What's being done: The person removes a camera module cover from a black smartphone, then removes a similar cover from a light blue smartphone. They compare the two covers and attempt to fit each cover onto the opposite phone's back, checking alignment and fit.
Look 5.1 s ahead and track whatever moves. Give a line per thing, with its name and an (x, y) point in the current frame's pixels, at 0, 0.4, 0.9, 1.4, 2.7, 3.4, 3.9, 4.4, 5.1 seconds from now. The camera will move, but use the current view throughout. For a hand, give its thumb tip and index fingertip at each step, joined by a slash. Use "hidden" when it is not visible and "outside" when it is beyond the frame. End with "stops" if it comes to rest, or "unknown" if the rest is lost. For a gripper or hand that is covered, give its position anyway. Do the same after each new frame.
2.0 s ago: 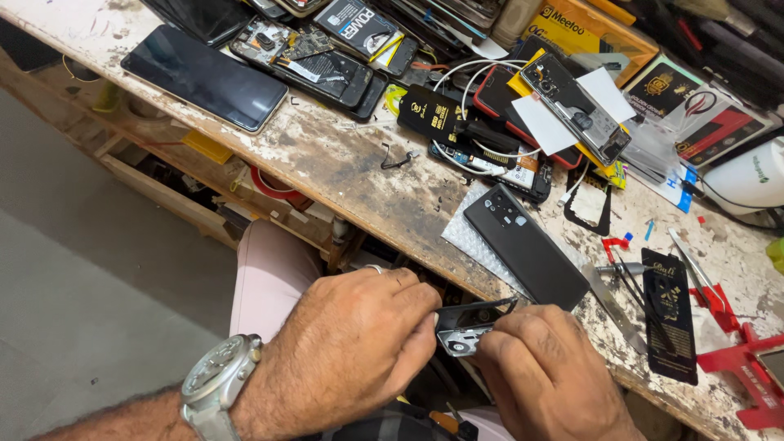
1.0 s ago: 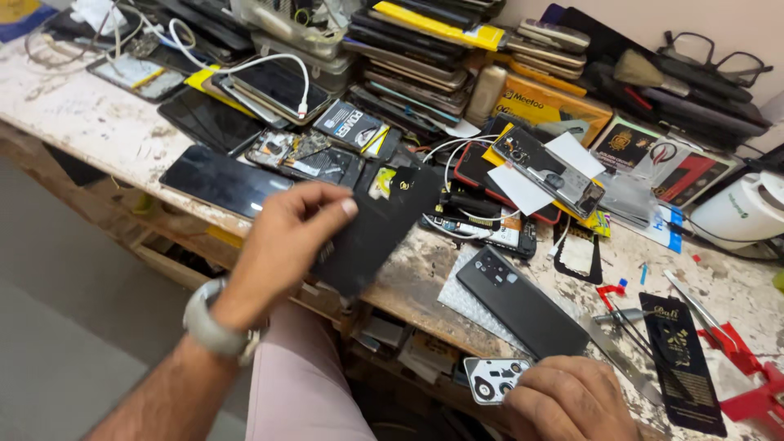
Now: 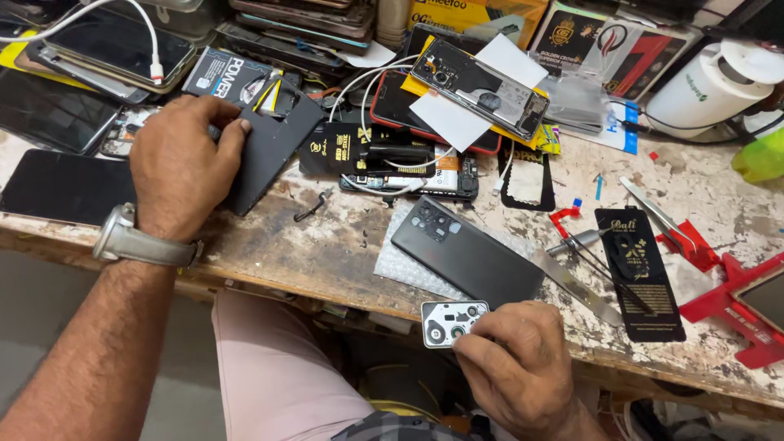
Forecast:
black vivo phone back panel: (261, 147) (245, 151) stops
black and silver camera module cover: (454, 323) (441, 320) (433, 346) (384, 306) (415, 325) (429, 324) (442, 318) (436, 325) (414, 343)
left hand: (244, 124)/(231, 117) (387, 320)/(363, 251) (419, 387)/(424, 325) (348, 323)/(420, 309) (404, 356)/(445, 303) (424, 354)/(453, 309) (441, 355)/(435, 280) (442, 353)/(439, 270) (428, 361)/(445, 324)
right hand: (449, 344)/(458, 338) (452, 348)/(449, 337) (444, 376)/(434, 373) (491, 329)/(529, 298) (449, 375)/(477, 339) (443, 366)/(454, 344) (493, 316)/(483, 304) (487, 327)/(480, 306) (454, 341)/(447, 324)

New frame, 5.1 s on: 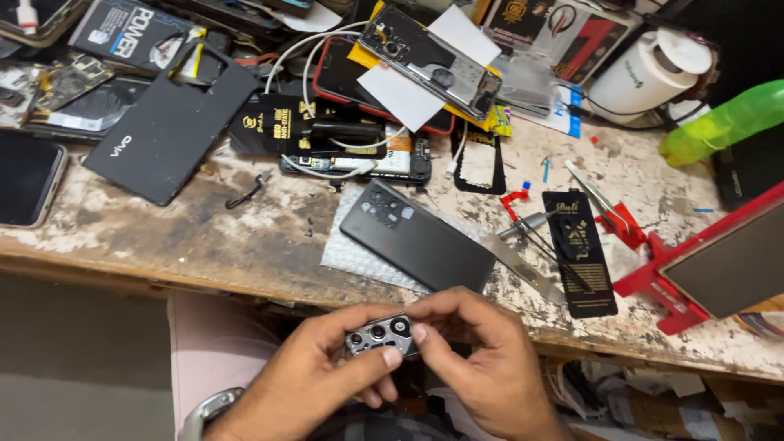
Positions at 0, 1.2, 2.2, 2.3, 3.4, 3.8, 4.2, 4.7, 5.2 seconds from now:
black and silver camera module cover: (381, 337) (400, 337) (328, 232) (322, 215) (319, 207) (321, 210) (321, 212) (319, 216) (321, 223)
light blue phone back panel with black inner side: (416, 241) (416, 241) (416, 241) (416, 241) (416, 241) (416, 241) (416, 241) (416, 241) (435, 241)
left hand: (396, 358)/(414, 316) (415, 368)/(433, 301) (352, 248)/(348, 185) (343, 223)/(333, 160) (335, 228)/(331, 175) (336, 233)/(333, 178) (341, 232)/(332, 177) (338, 239)/(330, 180) (341, 244)/(332, 184)
right hand: (424, 335)/(417, 316) (439, 330)/(436, 320) (498, 273)/(506, 265) (492, 275)/(499, 267) unknown

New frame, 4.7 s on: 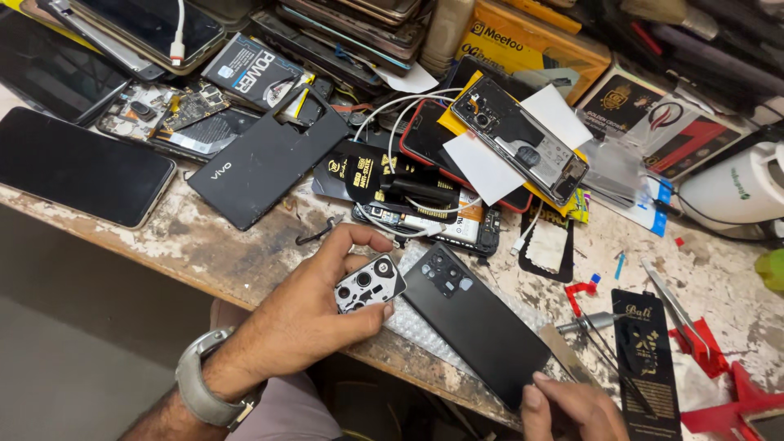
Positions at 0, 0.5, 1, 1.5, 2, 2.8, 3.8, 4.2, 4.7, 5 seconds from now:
black and silver camera module cover: (369, 284) (370, 294) (374, 302) (376, 305) (376, 304) (352, 250) (346, 238) (347, 239) (344, 239) (343, 233)
light blue phone back panel with black inner side: (474, 325) (474, 325) (480, 328) (483, 328) (482, 330) (478, 327) (493, 339) (492, 346) (487, 353) (488, 354)
left hand: (384, 313)/(385, 249) (387, 321)/(387, 255) (389, 333)/(396, 266) (387, 342)/(410, 272) (384, 341)/(398, 271) (315, 231)/(366, 262) (309, 224)/(362, 250) (313, 223)/(362, 249) (310, 223)/(369, 235) (308, 220)/(363, 237)
right hand: (530, 384)/(544, 379) (499, 383)/(535, 359) (486, 384)/(531, 348) (478, 383)/(526, 339) (477, 384)/(527, 339) (479, 383)/(528, 332) (492, 393)/(566, 346) (488, 399)/(580, 361) (484, 401)/(575, 370) (484, 401)/(575, 368)

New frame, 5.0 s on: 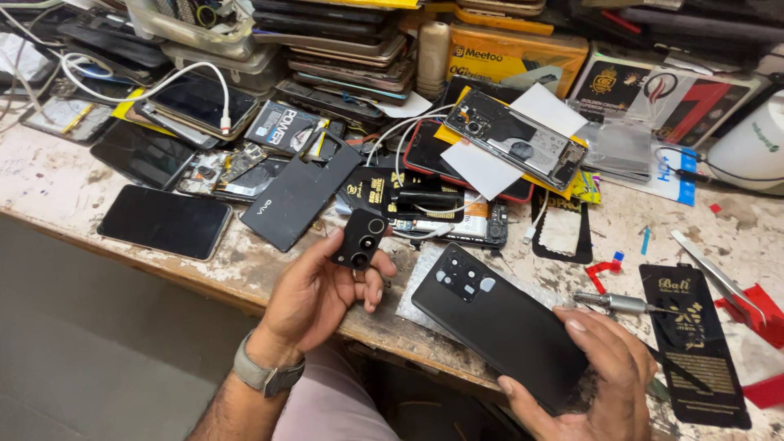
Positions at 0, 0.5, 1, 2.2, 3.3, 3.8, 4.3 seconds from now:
black and silver camera module cover: (360, 239) (383, 244) (379, 256) (396, 278) (447, 369) (448, 361) (540, 319)
light blue phone back panel with black inner side: (501, 326) (503, 324) (500, 322) (487, 309) (483, 300) stops
left hand: (331, 231)/(378, 240) (360, 255)/(388, 234) (381, 280)/(389, 234) (400, 306)/(407, 254) (421, 320)/(467, 325) (415, 315)/(454, 290) (369, 273)/(397, 249)
right hand: (509, 374)/(576, 323) (509, 376)/(575, 320) (508, 376)/(576, 323) (500, 365)/(537, 302) (462, 401)/(459, 357) (472, 393)/(476, 343) (582, 332)/(529, 303)

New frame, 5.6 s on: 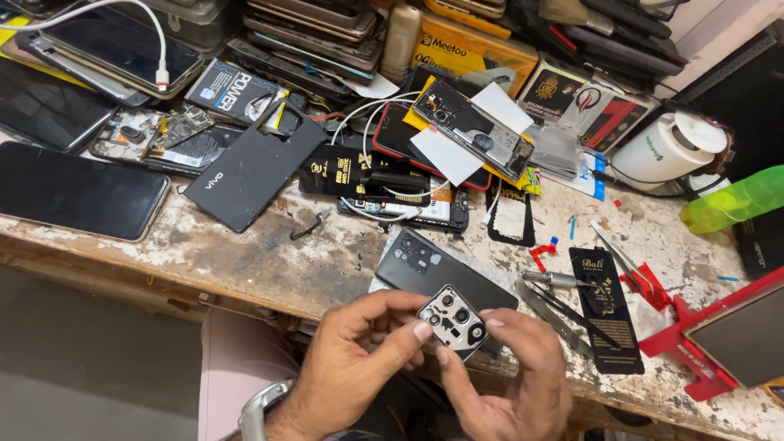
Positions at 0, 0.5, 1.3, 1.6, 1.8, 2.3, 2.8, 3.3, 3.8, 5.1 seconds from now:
black and silver camera module cover: (453, 322) (444, 331) (443, 332) (443, 331) (446, 333) (446, 341) (455, 325) (454, 346) (450, 369) (456, 317)
left hand: (421, 332)/(430, 307) (409, 326)/(424, 314) (408, 327)/(422, 314) (410, 331)/(423, 314) (411, 334)/(424, 313) (418, 345)/(427, 322) (428, 336)/(433, 316) (428, 337)/(430, 317) (421, 337)/(424, 329) (429, 324)/(433, 306)
right hand: (443, 345)/(496, 322) (433, 363)/(491, 332) (437, 372)/(513, 339) (437, 372)/(514, 338) (439, 372)/(516, 338) (441, 378)/(509, 343) (455, 359)/(512, 321) (504, 369)/(490, 350) (505, 397)/(492, 384) (465, 353)/(505, 303)

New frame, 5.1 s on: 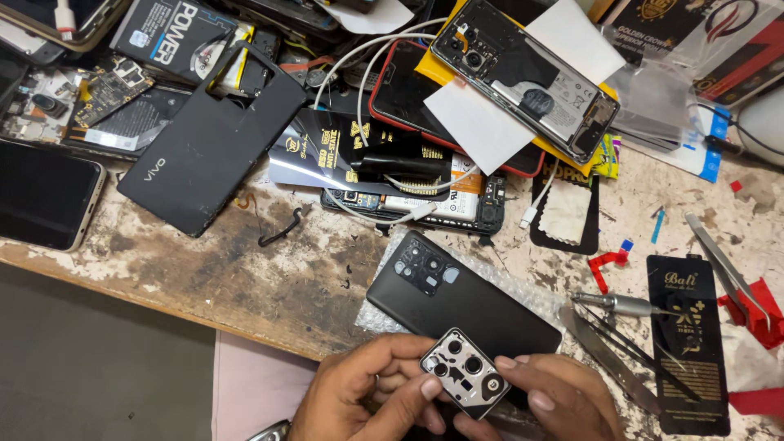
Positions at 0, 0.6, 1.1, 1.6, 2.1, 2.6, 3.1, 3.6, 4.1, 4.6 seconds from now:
black and silver camera module cover: (466, 372) (462, 372) (461, 379) (461, 383) (460, 390) (458, 391) (552, 365) (423, 399) (351, 384) (501, 413)
light blue phone back panel with black inner side: (463, 306) (463, 306) (463, 306) (463, 306) (463, 306) (463, 306) (463, 306) (463, 306) (456, 303) (618, 319)
left hand: (428, 382)/(438, 350) (428, 387)/(440, 356) (427, 391)/(438, 358) (426, 392)/(438, 362) (425, 398)/(436, 365) (424, 407)/(436, 367) (421, 424)/(429, 353) outside/(420, 358) (355, 424)/(345, 324) outside/(503, 345)
right hand: (473, 411)/(535, 377) (461, 414)/(524, 390) (460, 417)/(526, 403) (457, 428)/(530, 412) (457, 432)/(527, 420) (455, 433)/(510, 414) (604, 411)/(549, 345) outside/(476, 404) (431, 388)/(468, 315) outside/(628, 309)

